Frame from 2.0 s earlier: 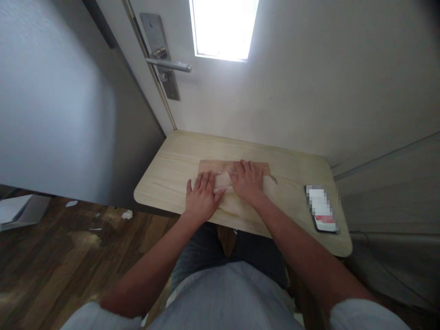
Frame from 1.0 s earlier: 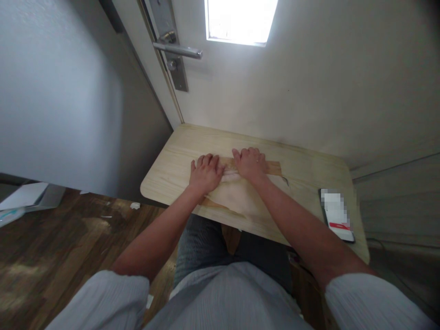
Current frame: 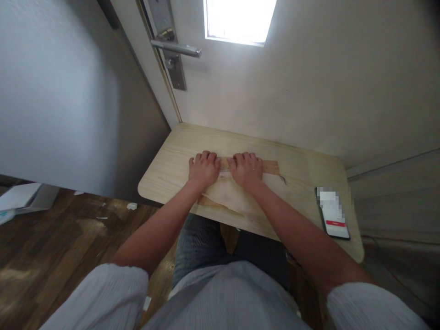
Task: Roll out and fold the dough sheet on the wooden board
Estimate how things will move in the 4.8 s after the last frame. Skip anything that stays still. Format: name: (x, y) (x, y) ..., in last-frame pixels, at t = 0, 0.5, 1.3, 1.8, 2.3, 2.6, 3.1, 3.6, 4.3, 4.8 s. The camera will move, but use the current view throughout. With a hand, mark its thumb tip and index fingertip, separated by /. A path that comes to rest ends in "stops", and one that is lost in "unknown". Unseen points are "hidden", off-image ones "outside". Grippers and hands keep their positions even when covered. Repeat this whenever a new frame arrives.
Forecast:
small pale rolling pin: (226, 174) (225, 170) (224, 166) (228, 172) (231, 171) (232, 170) (231, 166) (231, 172) (241, 169) (237, 166)
left hand: (219, 159)/(216, 158) (218, 154)/(214, 156) (218, 145)/(213, 153) (222, 163)/(219, 161) (227, 159)/(224, 157) (226, 153)/(221, 156) (227, 147)/(221, 154) (225, 167)/(218, 168) (237, 165)/(229, 167) (233, 159)/(226, 161)
right hand: (231, 159)/(236, 160) (228, 152)/(237, 157) (226, 144)/(236, 154) (235, 166)/(239, 162) (239, 162)/(244, 155) (240, 159)/(242, 155) (240, 154)/(242, 150) (239, 169)/(241, 163) (250, 165)/(252, 158) (243, 152)/(247, 153)

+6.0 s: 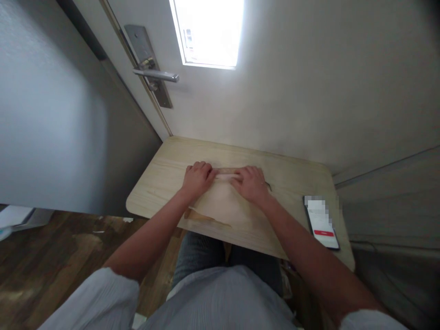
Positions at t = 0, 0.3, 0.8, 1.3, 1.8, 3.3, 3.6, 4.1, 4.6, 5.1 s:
small pale rolling pin: (225, 177) (229, 184) (240, 183) (238, 179) (238, 176) (250, 186) (249, 184) (248, 179) (249, 197) (248, 189)
pale dough sheet: (224, 201) (226, 200) (228, 201) (230, 201) (229, 201) (237, 203) stops
left hand: (216, 171)/(212, 174) (222, 188)/(216, 183) (235, 180)/(230, 172) (234, 167)/(230, 159) (234, 160)/(229, 158) (245, 183)/(242, 175) (246, 174)/(243, 166) (246, 164)/(242, 158) (242, 202)/(242, 185) (244, 193)/(241, 176)
right hand: (233, 178)/(236, 174) (242, 189)/(240, 181) (249, 177)/(251, 171) (246, 166)/(249, 159) (245, 161)/(247, 158) (258, 183)/(263, 175) (258, 174)/(263, 167) (257, 167)/(261, 160) (255, 206)/(264, 190) (249, 197)/(261, 181)

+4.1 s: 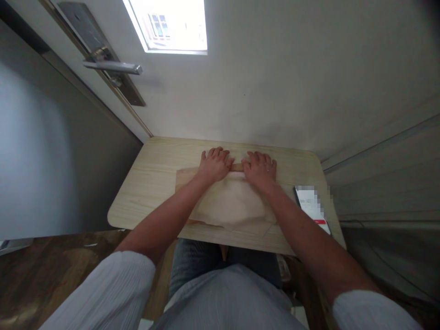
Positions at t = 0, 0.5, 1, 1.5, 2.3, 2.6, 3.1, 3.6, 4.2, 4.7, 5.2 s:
small pale rolling pin: (237, 175) (239, 195) (237, 186) (236, 182) (234, 179) (234, 203) (235, 181) (233, 196) (228, 181) (227, 180) (225, 189)
left hand: (233, 160)/(230, 154) (232, 201)/(231, 183) (233, 192)/(229, 174) (233, 184)/(231, 169) (231, 170)/(229, 159) (227, 219)/(227, 198) (232, 173)/(231, 162) (227, 205)/(227, 186) (218, 187)/(221, 179) (221, 165)/(220, 156) (220, 185)/(220, 172)
right hand: (245, 162)/(249, 154) (246, 204)/(254, 186) (239, 195)/(250, 177) (239, 186)/(247, 171) (238, 172)/(244, 161) (241, 224)/(246, 202) (240, 178)/(244, 168) (238, 208)/(242, 190) (240, 169)/(241, 162) (232, 164)/(237, 154) (230, 186)/(240, 171)

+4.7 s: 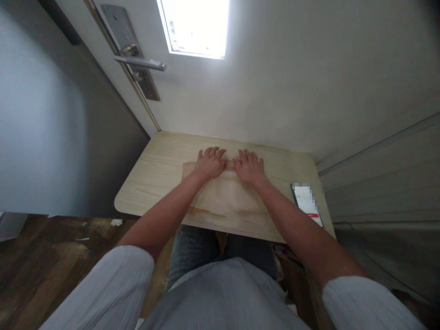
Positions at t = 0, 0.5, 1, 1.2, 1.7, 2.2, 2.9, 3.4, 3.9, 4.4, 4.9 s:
small pale rolling pin: (230, 174) (229, 182) (229, 190) (231, 178) (226, 198) (228, 178) (218, 198) (217, 174) (215, 202) (208, 192) (204, 178)
pale dough sheet: (228, 194) (227, 195) (228, 194) (228, 196) (225, 191) (227, 196) (223, 191) (221, 194) (219, 193) (217, 196) (216, 196)
left hand: (226, 159)/(225, 151) (225, 177)/(225, 165) (223, 188)/(223, 174) (227, 167)/(226, 157) (218, 204)/(219, 186) (225, 169)/(223, 159) (212, 204)/(213, 195) (210, 171)/(207, 161) (207, 208)/(207, 197) (204, 200)/(194, 182) (197, 171)/(193, 162)
right hand: (236, 160)/(241, 151) (234, 178)/(243, 166) (234, 191)/(241, 177) (237, 168)/(242, 159) (230, 209)/(238, 189) (232, 170)/(240, 160) (224, 185)/(230, 172) (222, 152)/(228, 145) (223, 194)/(229, 180) (216, 180)/(224, 168) (204, 157)/(211, 149)

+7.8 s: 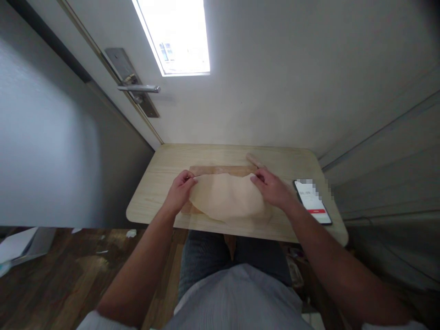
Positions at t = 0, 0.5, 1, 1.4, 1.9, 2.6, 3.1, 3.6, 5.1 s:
small pale rolling pin: (260, 166) (260, 166) (260, 166) (260, 166) (260, 166) (261, 171) (253, 165) (225, 177) (231, 171)
pale dough sheet: (226, 195) (221, 186) (213, 187) (209, 183) (210, 185) (214, 184) (214, 185) (215, 188) (214, 192)
left hand: (198, 180)/(193, 182) (187, 175)/(181, 176) (172, 179)/(168, 183) (164, 174)/(159, 177) (166, 178)/(160, 178) (193, 181)/(194, 175) (204, 201)/(204, 190) (213, 202)/(210, 188) (224, 161)/(225, 153)
right hand: (253, 177)/(253, 180) (249, 166)/(251, 170) (236, 171)/(240, 168) (239, 170)/(239, 168) (252, 174)/(248, 169) (265, 180)/(266, 177) (257, 176)/(257, 171) (237, 185)/(236, 181) (234, 173)/(240, 165)

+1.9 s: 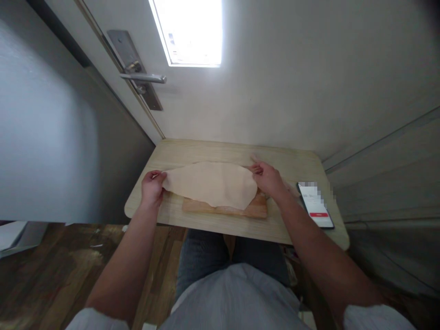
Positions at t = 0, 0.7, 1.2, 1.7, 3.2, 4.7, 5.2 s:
small pale rolling pin: (278, 178) (267, 171) (259, 164) (228, 176) (233, 167) (239, 171) (238, 170)
pale dough sheet: (212, 184) (217, 183) (217, 184) (217, 187) (216, 191) (220, 194) (219, 193)
wooden cutting board: (225, 194) (226, 190) stops
left hand: (167, 174)/(161, 174) (196, 179)/(196, 172) (206, 201)/(207, 188) (215, 201)/(213, 187) (227, 159)/(229, 152) (237, 158)/(238, 149) (237, 157)/(235, 148)
right hand: (255, 175)/(251, 169) (269, 181)/(269, 178) (261, 176)/(261, 172) (240, 185)/(239, 180) (237, 172)/(244, 164) (243, 174)/(248, 167) (241, 171)/(250, 162)

